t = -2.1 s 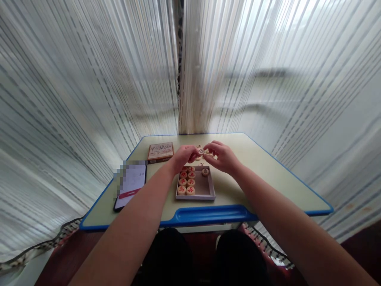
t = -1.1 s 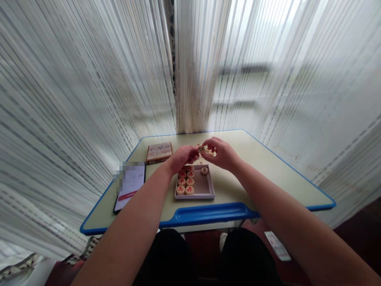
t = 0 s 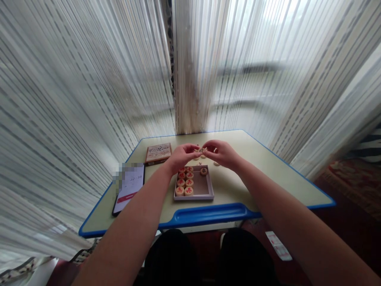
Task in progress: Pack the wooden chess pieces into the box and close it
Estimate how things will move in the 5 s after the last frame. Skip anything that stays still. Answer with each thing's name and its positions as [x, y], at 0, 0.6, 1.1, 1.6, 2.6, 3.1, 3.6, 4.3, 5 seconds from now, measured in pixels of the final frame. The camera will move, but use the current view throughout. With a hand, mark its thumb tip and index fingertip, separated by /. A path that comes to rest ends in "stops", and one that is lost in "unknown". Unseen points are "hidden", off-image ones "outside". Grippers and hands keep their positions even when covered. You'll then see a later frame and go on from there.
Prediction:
round wooden chess piece with dark character: [202, 150] [202, 149] [203, 166] stops
left hand: [203, 154]/[202, 149] [203, 155]/[202, 149] [204, 168]/[203, 163] [205, 172]/[204, 167] [204, 174]/[204, 165] [203, 173]/[204, 166] [202, 174]/[204, 166] [197, 156]/[197, 157] [192, 152]/[193, 154]
right hand: [203, 151]/[203, 149] [205, 148]/[205, 148] [208, 146]/[208, 148] [208, 148]/[208, 150] [207, 149]/[208, 153] [207, 150]/[208, 154] [207, 150]/[208, 154] [219, 164]/[214, 160] [208, 160]/[203, 158]

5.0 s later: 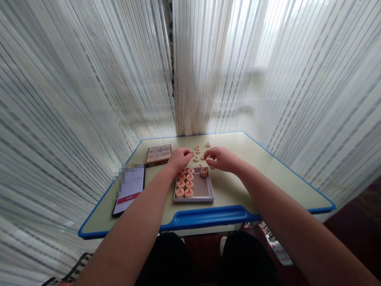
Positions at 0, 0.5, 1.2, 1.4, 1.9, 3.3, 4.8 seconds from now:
left hand: [192, 154]/[193, 156] [190, 151]/[191, 153] [191, 151]/[192, 154] [190, 151]/[192, 154] [182, 150]/[182, 156] unknown
right hand: [208, 161]/[203, 160] [194, 170]/[191, 170] [193, 170]/[191, 171] [194, 170]/[192, 171] [195, 168]/[192, 169] [213, 157]/[212, 158] [213, 157]/[209, 155]

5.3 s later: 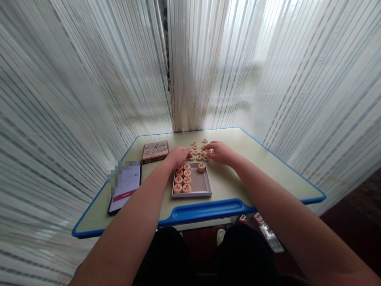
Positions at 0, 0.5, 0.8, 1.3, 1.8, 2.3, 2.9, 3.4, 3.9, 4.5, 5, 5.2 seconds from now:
left hand: [189, 149]/[192, 157] [193, 145]/[196, 152] [192, 142]/[197, 156] [188, 140]/[194, 151] [181, 137]/[189, 143] [183, 139]/[192, 149] [184, 139]/[193, 151] [185, 138]/[191, 153] [186, 140]/[192, 154] [186, 140]/[191, 155] [189, 143]/[191, 156] [189, 143]/[191, 156]
right hand: [208, 154]/[203, 151] [204, 151]/[199, 151] [207, 153]/[200, 153] [203, 155]/[197, 157] [215, 146]/[214, 135] [215, 151]/[207, 141] [220, 149]/[215, 146] [216, 153]/[214, 149] [213, 157]/[212, 154] [214, 152]/[207, 151] stops

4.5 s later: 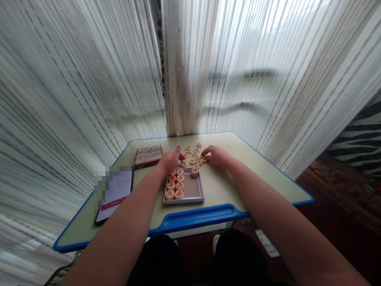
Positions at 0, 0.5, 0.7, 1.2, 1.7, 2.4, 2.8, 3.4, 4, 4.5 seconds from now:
left hand: [180, 145]/[185, 160] [182, 148]/[185, 160] [183, 147]/[185, 161] [184, 148]/[185, 161] [186, 148]/[186, 162] [192, 159]/[193, 151] stops
right hand: [208, 156]/[201, 155] [209, 156]/[204, 154] [207, 157]/[203, 156] [209, 158]/[200, 156] [208, 154]/[206, 149] [196, 156]/[204, 151] [197, 155]/[205, 153] [193, 158]/[192, 152] stops

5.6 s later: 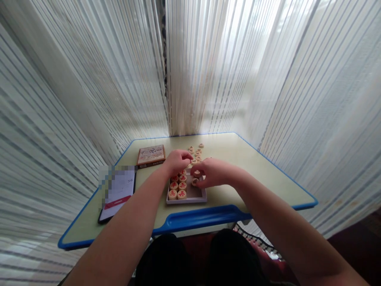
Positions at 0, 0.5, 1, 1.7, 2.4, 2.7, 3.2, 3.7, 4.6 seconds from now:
right hand: [199, 184]/[194, 178] [200, 185]/[192, 182] [202, 185]/[193, 182] [202, 183]/[194, 181] [204, 165]/[200, 164] [207, 187]/[199, 163] [207, 206]/[198, 164] [202, 199]/[195, 161] [196, 175]/[193, 160]

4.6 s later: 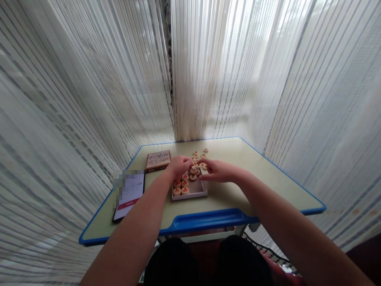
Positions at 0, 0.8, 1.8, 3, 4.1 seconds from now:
left hand: [191, 162]/[193, 165] [192, 163]/[196, 167] [192, 163]/[196, 168] [192, 163]/[195, 168] [196, 172]/[198, 169]
right hand: [200, 179]/[198, 165] [199, 175]/[199, 172] [196, 181]/[195, 180] [201, 183]/[198, 182] [201, 174]/[200, 171]

